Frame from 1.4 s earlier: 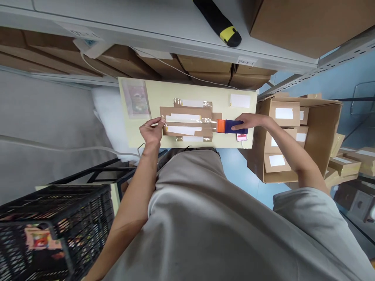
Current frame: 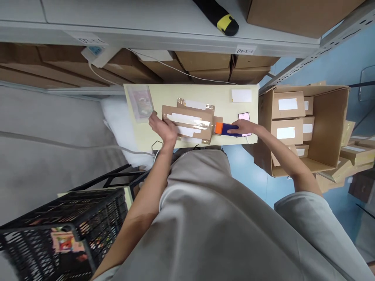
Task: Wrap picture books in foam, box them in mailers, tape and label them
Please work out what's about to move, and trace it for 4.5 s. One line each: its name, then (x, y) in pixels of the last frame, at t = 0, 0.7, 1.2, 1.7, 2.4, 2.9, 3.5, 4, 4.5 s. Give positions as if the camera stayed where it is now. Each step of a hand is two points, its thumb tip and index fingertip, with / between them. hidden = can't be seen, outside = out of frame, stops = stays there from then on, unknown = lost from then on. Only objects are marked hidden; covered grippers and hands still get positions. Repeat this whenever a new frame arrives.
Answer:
small cardboard mailer box: (188, 123) (193, 124) (191, 124) (184, 126) (175, 132) (185, 128) (186, 127) (175, 104) (181, 116)
orange and blue tape dispenser: (228, 130) (232, 130) (225, 130) (217, 103) outside outside stops
left hand: (167, 113)/(159, 110) (202, 117)/(191, 104) (202, 117)/(192, 104) (191, 109)/(185, 100) (139, 79)/(127, 54) (180, 123)/(168, 115) (169, 120)/(170, 117) (158, 129)/(162, 120) unknown
right hand: (225, 133)/(234, 134) (231, 134)/(240, 136) (225, 134)/(233, 136) (216, 107)/(226, 107) outside (208, 132)/(215, 123) (213, 123)/(215, 120) (211, 124)/(211, 124) (214, 107)/(212, 114)

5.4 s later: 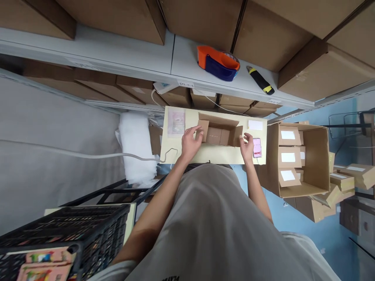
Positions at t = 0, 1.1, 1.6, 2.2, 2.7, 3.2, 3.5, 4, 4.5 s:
foam-wrapped picture book: (176, 123) (176, 123) (177, 121) (169, 117) (216, 137) (218, 135) (215, 132) (213, 137) (212, 137)
left hand: (202, 133)/(202, 127) (177, 133)/(179, 129) (180, 126)/(168, 122) (167, 123)/(160, 118) (199, 141)/(200, 142) (210, 137)/(218, 134) (206, 133)/(213, 130) (206, 140)/(211, 137) (201, 137)/(197, 126)
right hand: (241, 136)/(243, 134) (239, 139)/(240, 140) (239, 147)/(240, 149) (228, 132)/(228, 133) (218, 135)/(219, 122) (226, 136)/(218, 133) (222, 132)/(217, 131) (217, 139)/(216, 137) (235, 135)/(238, 130)

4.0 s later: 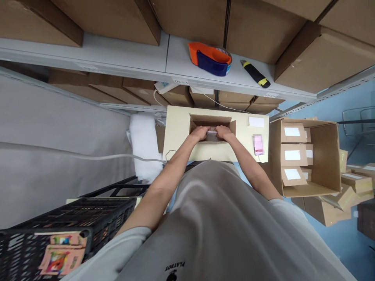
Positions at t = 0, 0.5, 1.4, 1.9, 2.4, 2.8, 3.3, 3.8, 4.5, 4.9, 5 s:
small cardboard mailer box: (212, 128) (212, 130) (209, 132) (211, 132) (210, 136) (203, 134) stops
orange and blue tape dispenser: (210, 59) (210, 59) (210, 59) (210, 59) (210, 59) (211, 58) (199, 66) (197, 118) (197, 137) (206, 139) (208, 140)
blue and white tape roll: hidden hidden hidden hidden hidden hidden hidden hidden (201, 124) (210, 125) (212, 125)
left hand: (204, 137)/(210, 134) (198, 134)/(194, 123) (197, 132)/(198, 125) (192, 130)/(195, 129) (192, 135)/(194, 134) (187, 85)/(190, 80) (192, 98)/(192, 93) (192, 135)/(193, 133) (178, 144)/(177, 132) (182, 146)/(186, 140) (183, 147)/(188, 143)
right hand: (215, 136)/(215, 134) (232, 131)/(236, 126) (226, 135)/(227, 125) (230, 132)/(228, 130) (230, 137)/(228, 135) (217, 79)/(219, 65) (201, 79)/(205, 71) (192, 132)/(195, 124) (204, 144)/(201, 139) (214, 142)/(210, 143) (215, 141)/(212, 143)

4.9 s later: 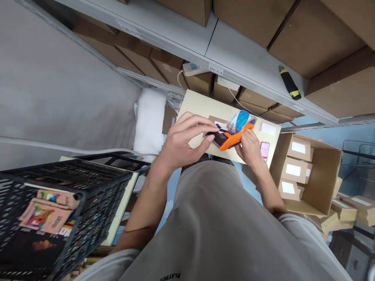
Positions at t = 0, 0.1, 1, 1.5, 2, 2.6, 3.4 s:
orange and blue tape dispenser: (233, 135) (235, 136) (232, 142) (218, 143) (222, 137) (209, 136) (205, 139)
blue and white tape roll: (241, 123) (243, 123) (238, 130) (225, 136) hidden hidden (214, 128)
left hand: (215, 136)/(219, 131) (216, 137)/(220, 134) (213, 146)/(218, 149) (208, 132)/(204, 134) (210, 128)/(208, 133) (192, 123)/(190, 128) (184, 129)/(184, 133)
right hand: (235, 139)/(231, 139) (237, 139)/(232, 140) (234, 146)/(230, 145) (216, 151)/(219, 145) (218, 140)/(227, 145) (204, 140)/(218, 140) (206, 148)/(219, 146)

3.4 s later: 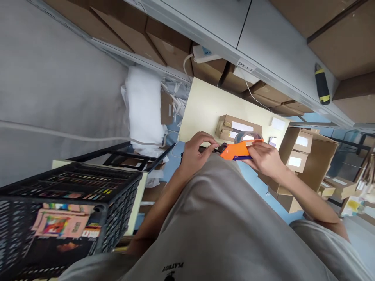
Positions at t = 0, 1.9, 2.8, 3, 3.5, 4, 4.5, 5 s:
orange and blue tape dispenser: (236, 150) (268, 165) (265, 157) (264, 155) (261, 158) (263, 153) (256, 145) (262, 137)
blue and white tape roll: (247, 140) (272, 149) (280, 146) (278, 146) hidden hidden hidden (276, 133)
right hand: (238, 160)/(246, 154) (265, 170)/(266, 163) (266, 161)/(267, 155) (262, 161)/(265, 154) (265, 166)/(261, 160) (267, 160)/(264, 161) (258, 154)/(258, 151) (257, 147)/(261, 141)

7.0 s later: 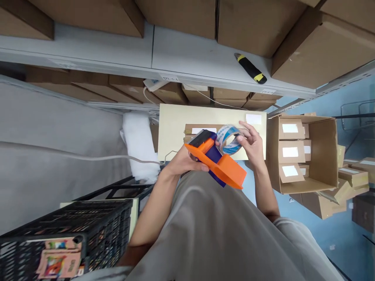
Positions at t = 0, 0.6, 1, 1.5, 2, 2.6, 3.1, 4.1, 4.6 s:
orange and blue tape dispenser: (215, 160) (259, 163) (237, 137) (203, 60) (198, 47) (256, 98) hidden hidden hidden
blue and white tape roll: (229, 140) (244, 149) (249, 151) (245, 158) (238, 164) (287, 213) outside outside outside
left hand: (208, 173)/(216, 140) (239, 171)/(237, 149) (225, 131)/(220, 131) (201, 54)/(202, 68) (196, 29)/(201, 55) (302, 219)/(298, 200) outside outside outside
right hand: (236, 136)/(238, 121) (250, 147)/(243, 139) (260, 149)/(256, 143) (256, 156)/(254, 152) (249, 162)/(247, 157) (295, 210)/(288, 202) outside outside outside

